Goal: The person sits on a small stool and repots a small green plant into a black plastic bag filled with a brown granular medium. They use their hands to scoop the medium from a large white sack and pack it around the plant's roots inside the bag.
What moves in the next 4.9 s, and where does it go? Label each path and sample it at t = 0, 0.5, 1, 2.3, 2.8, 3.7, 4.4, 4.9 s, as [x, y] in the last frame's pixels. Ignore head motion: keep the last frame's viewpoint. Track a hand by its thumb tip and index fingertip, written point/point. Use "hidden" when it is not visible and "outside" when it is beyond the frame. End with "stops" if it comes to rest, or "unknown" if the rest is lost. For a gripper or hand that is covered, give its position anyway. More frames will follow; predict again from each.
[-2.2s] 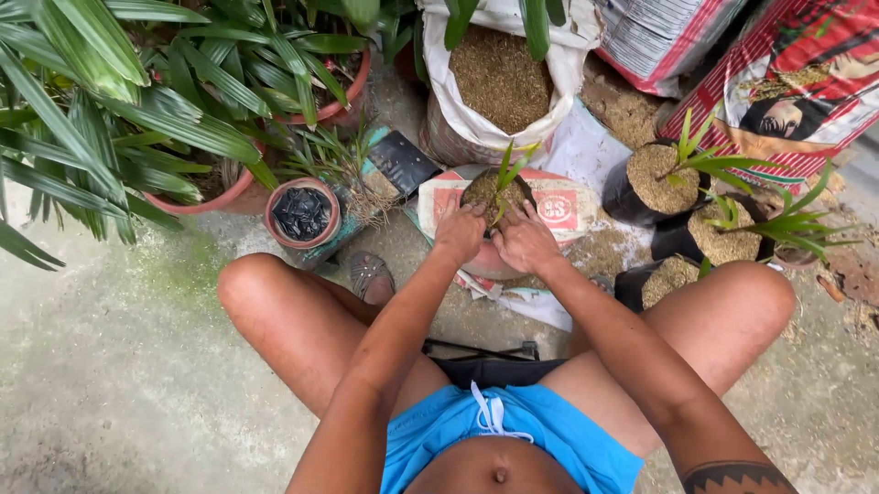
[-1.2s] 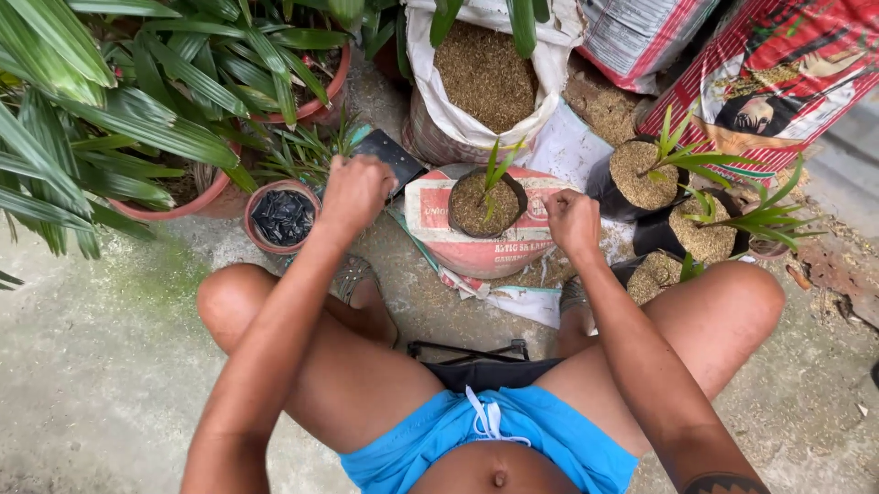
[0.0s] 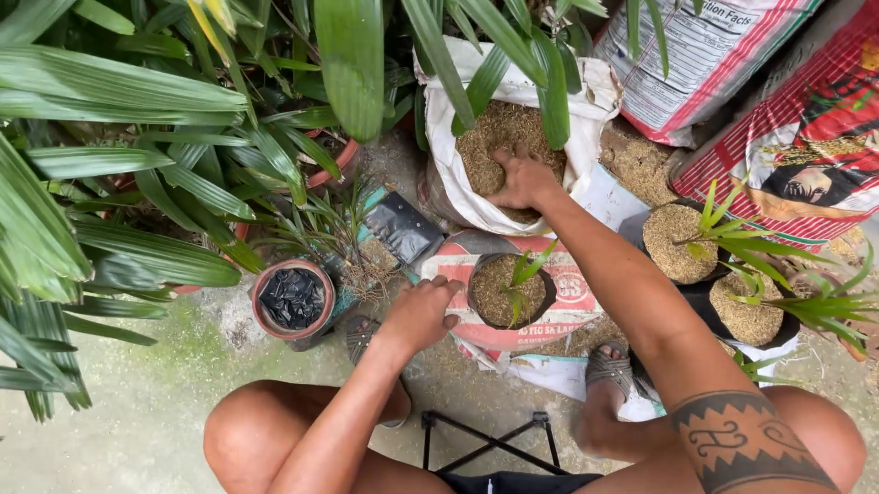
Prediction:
right hand: [480, 200]/[494, 158] [500, 124]/[531, 110] [498, 124]/[523, 98] [517, 127]/[520, 120] [509, 134]/[508, 126] [495, 149]/[516, 144] [518, 218]/[520, 165] [512, 127]/[563, 108]

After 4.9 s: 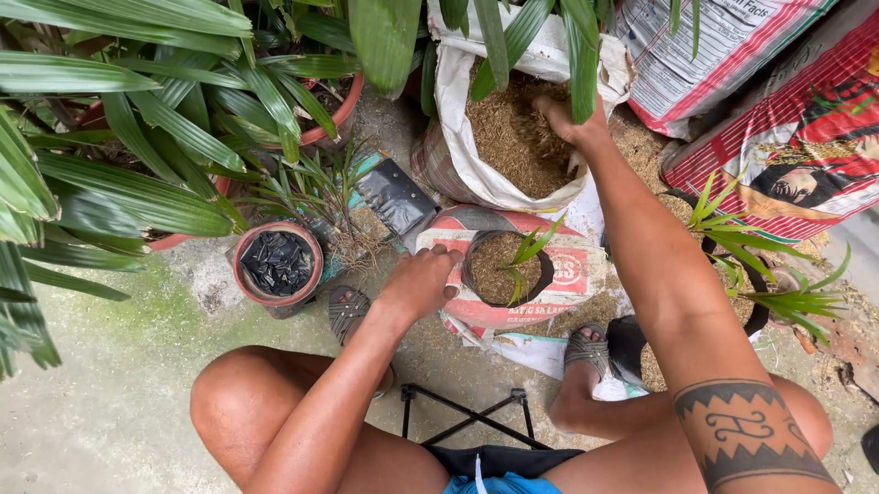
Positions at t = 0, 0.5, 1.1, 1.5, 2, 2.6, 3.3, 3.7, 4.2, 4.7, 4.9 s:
right hand: [527, 100]/[579, 86] [511, 111]/[529, 74] [520, 202]/[530, 149] [518, 143]/[542, 117] [531, 110]/[533, 101] [516, 132]/[535, 130] [524, 187]/[529, 150] [546, 131]/[540, 119] [530, 115]/[541, 129] [513, 82]/[519, 91] [543, 111]/[526, 95]

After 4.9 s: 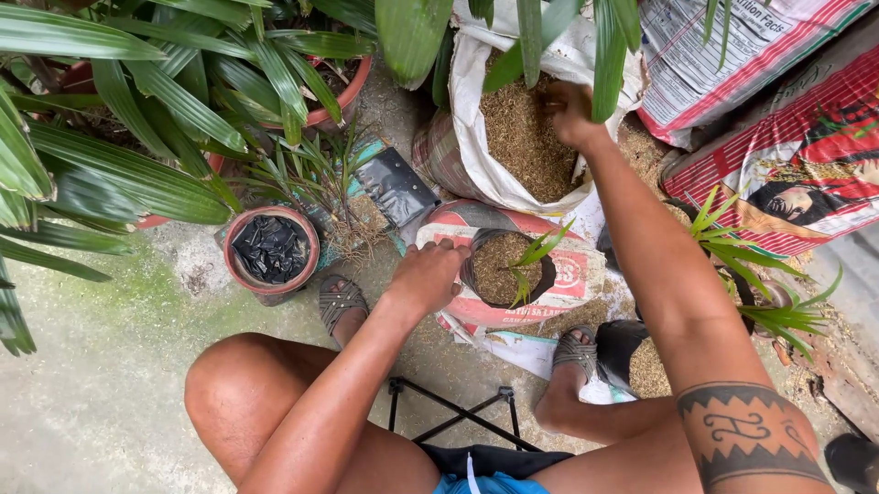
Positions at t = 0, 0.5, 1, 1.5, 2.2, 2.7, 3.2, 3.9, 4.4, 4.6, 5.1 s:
right hand: [557, 112]/[540, 94] [517, 196]/[543, 155] [530, 136]/[542, 112] [546, 119]/[530, 94] [529, 170]/[525, 147] [517, 107]/[527, 90] [521, 178]/[509, 137] [537, 111]/[535, 75] [519, 204]/[547, 140] [537, 182]/[541, 140] [515, 112]/[526, 107]

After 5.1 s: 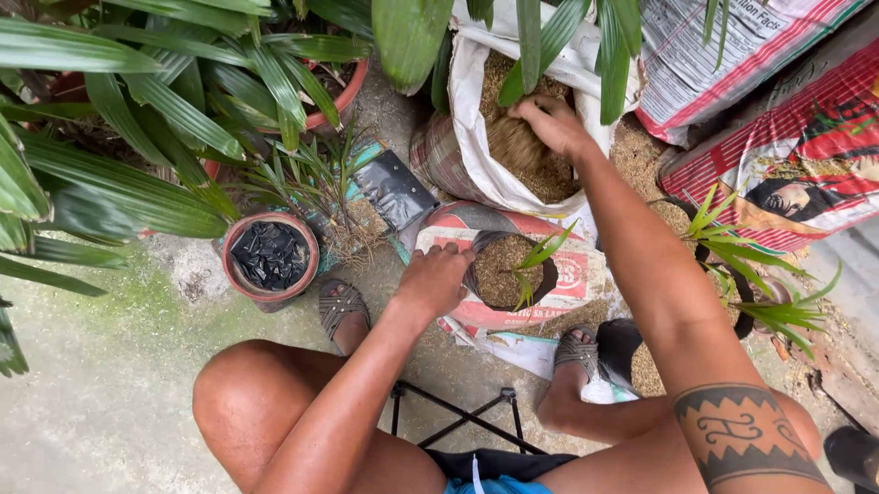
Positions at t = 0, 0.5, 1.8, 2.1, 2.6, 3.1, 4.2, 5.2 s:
right hand: [518, 111]/[528, 105] [534, 43]/[541, 52] [531, 89]/[527, 65] [534, 96]/[532, 64] [531, 133]/[540, 95] [561, 159]/[573, 125] [594, 139]/[597, 135] outside

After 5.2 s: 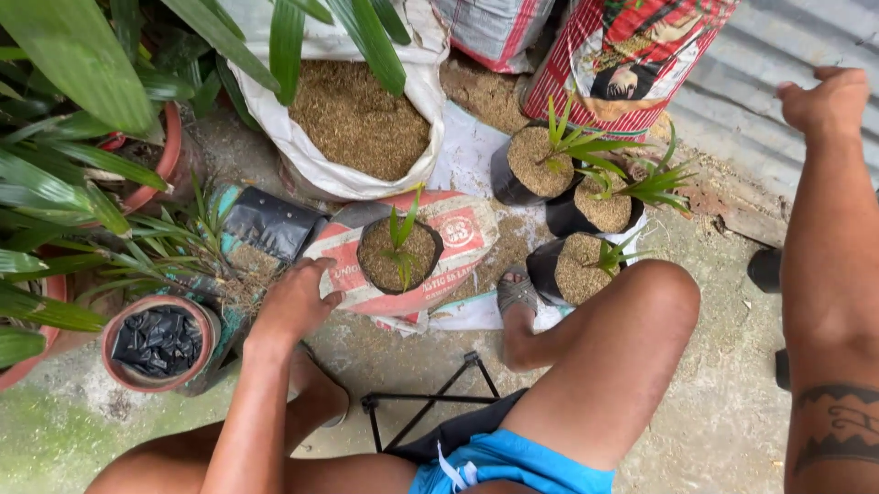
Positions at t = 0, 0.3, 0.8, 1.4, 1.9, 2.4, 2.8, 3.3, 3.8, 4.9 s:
right hand: [775, 80]/[811, 78] [597, 59]/[597, 39] [346, 94]/[361, 77] [358, 82]/[358, 85] [356, 72]/[351, 63] [346, 68]/[344, 68] [327, 99]/[338, 84] [315, 160]/[288, 139] [357, 168]/[348, 126] [356, 106]/[374, 94]

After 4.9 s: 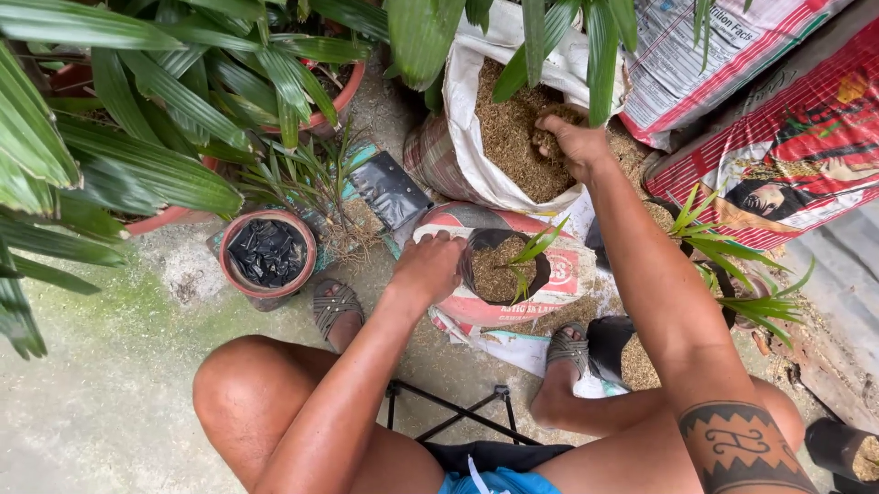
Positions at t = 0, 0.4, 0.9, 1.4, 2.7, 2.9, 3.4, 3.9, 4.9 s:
handful of brown granular medium: [554, 132] [582, 152] [595, 245] [538, 275] [523, 269] hidden hidden hidden hidden
left hand: [457, 279]/[462, 250] [478, 285]/[483, 269] [498, 288]/[498, 264] [499, 279]/[503, 266] stops
right hand: [532, 127]/[548, 122] [560, 139]/[569, 132] [579, 235]/[580, 222] [529, 263]/[527, 254] [512, 250]/[506, 239] [522, 262]/[513, 242] [519, 265]/[517, 244] [520, 278]/[516, 256] [530, 283]/[507, 249]

